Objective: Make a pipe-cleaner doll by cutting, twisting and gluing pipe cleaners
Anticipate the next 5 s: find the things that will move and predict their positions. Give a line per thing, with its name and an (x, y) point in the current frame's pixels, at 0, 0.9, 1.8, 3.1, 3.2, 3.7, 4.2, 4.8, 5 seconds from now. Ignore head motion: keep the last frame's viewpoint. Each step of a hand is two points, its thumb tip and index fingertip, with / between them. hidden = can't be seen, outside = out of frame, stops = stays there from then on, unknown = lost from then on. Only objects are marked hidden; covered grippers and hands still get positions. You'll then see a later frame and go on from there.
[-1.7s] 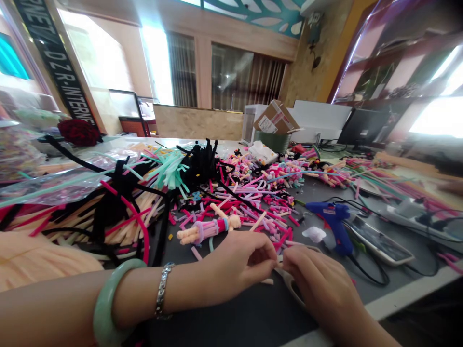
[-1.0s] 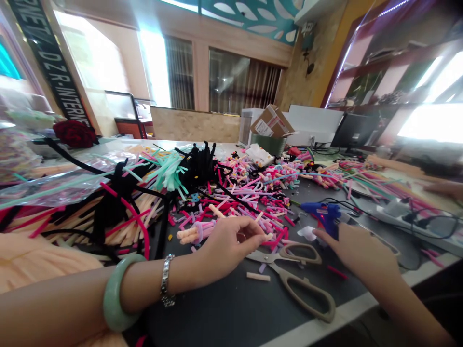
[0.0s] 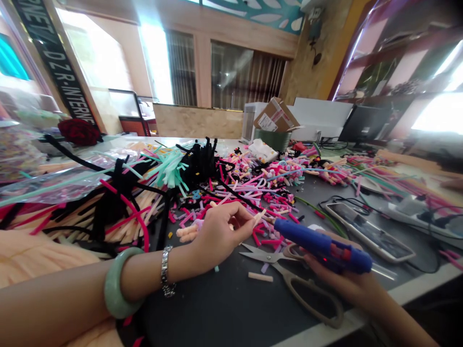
blue hot glue gun: (324, 249) (317, 251) (315, 253) (332, 214) stops
beige-handled scissors: (287, 268) (287, 268) (287, 268) (287, 268) (287, 268) (285, 266) (294, 256) (302, 239) (300, 240)
small peach pipe-cleaner piece: (258, 218) (259, 219) (258, 218) (260, 218) (260, 217) (260, 218) (246, 202) (251, 210) (253, 212)
left hand: (258, 219)/(250, 228) (259, 224)/(252, 231) (257, 223)/(251, 230) (260, 220)/(253, 226) (260, 219)/(254, 225) (260, 221)/(255, 224) (245, 206)/(245, 205) (248, 214)/(245, 221) (249, 217)/(247, 225)
right hand: (308, 252)/(306, 254) (306, 259)/(305, 263) (305, 257)/(303, 259) (333, 228)/(348, 239) (339, 234)/(349, 245) (304, 282)/(297, 260) (313, 272)/(315, 254) (308, 255)/(317, 228) (309, 256)/(316, 231)

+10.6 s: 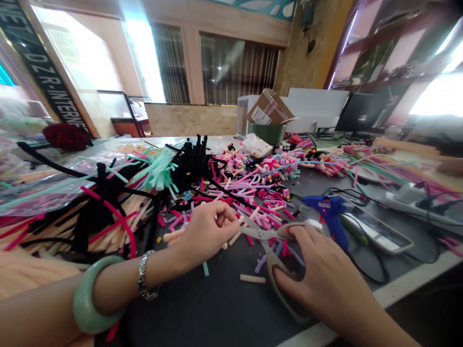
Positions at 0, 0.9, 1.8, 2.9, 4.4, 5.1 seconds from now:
right hand: (277, 262)/(284, 242) (280, 262)/(288, 245) (282, 260)/(288, 243) (287, 258)/(291, 242) (286, 261)/(291, 245) (288, 261)/(294, 245)

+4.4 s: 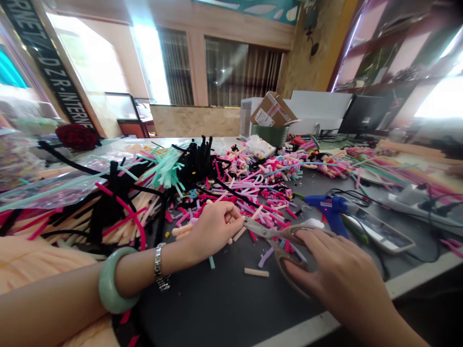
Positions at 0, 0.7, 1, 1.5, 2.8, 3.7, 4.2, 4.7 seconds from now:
beige-handled scissors: (279, 242) (279, 241) (282, 244) (281, 250) (289, 241) stops
small peach pipe-cleaner piece: (243, 219) (244, 218) (242, 213) (251, 215) (276, 254) stops
left hand: (243, 219)/(238, 226) (243, 218)/(239, 224) (244, 214)/(240, 220) (251, 214)/(247, 218) (272, 255)/(268, 259) stops
right hand: (288, 256)/(294, 240) (290, 255)/(296, 241) (292, 257)/(297, 241) (291, 261)/(288, 243) (285, 258)/(280, 262) (281, 264)/(276, 264) stops

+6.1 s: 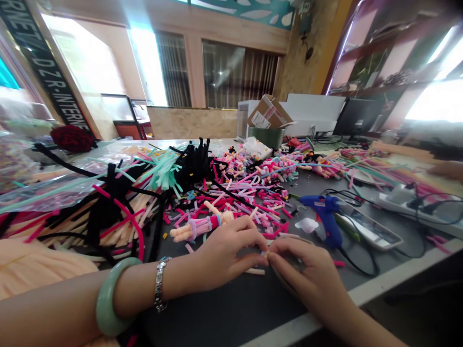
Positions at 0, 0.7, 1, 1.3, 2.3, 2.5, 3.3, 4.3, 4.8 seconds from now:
small peach pipe-cleaner piece: (265, 254) (267, 257) (267, 261) (270, 264) (269, 248) (268, 245) (266, 252) (267, 247) (266, 251)
left hand: (267, 260)/(267, 255) (267, 263)/(266, 257) (268, 266)/(266, 262) (269, 270)/(268, 266) (267, 254)/(264, 255) (265, 252)/(263, 255) (262, 261)/(258, 264) (266, 252)/(263, 258) (268, 258)/(260, 260)
right hand: (272, 253)/(269, 262) (270, 257)/(268, 266) (268, 259)/(268, 270) (269, 263)/(269, 276) (270, 246)/(274, 258) (268, 245)/(270, 256) (265, 255)/(266, 258) (267, 252)/(269, 254) (267, 249)/(268, 259)

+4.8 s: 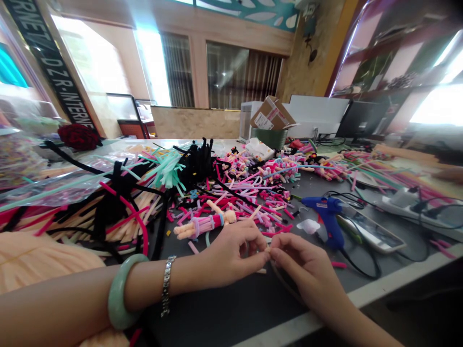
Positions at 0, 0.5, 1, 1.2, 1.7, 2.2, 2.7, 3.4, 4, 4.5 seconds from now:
beige-handled scissors: (279, 271) (279, 271) (281, 254) (280, 252) (283, 247) (284, 236) (280, 241) (280, 247) (282, 246) (282, 250)
small peach pipe-cleaner piece: (268, 250) (267, 250) (257, 235) (257, 232) (254, 228) (251, 214) (249, 212) (251, 222) (248, 223) (254, 231)
left hand: (270, 257)/(262, 258) (273, 256)/(267, 253) (259, 237)/(255, 242) (261, 235)/(256, 240) (254, 230)/(253, 236) (253, 213)/(253, 221) (250, 214)/(254, 215) (258, 225)/(262, 232) (251, 227)/(255, 235) (259, 232)/(263, 238)
right hand: (270, 248)/(270, 258) (270, 252)/(268, 255) (294, 273)/(285, 248) (294, 269)/(296, 255) (293, 257)/(296, 249) (280, 261)/(284, 232) (275, 276)/(283, 232) (271, 276)/(281, 246) (278, 263)/(283, 249) (284, 263)/(287, 259)

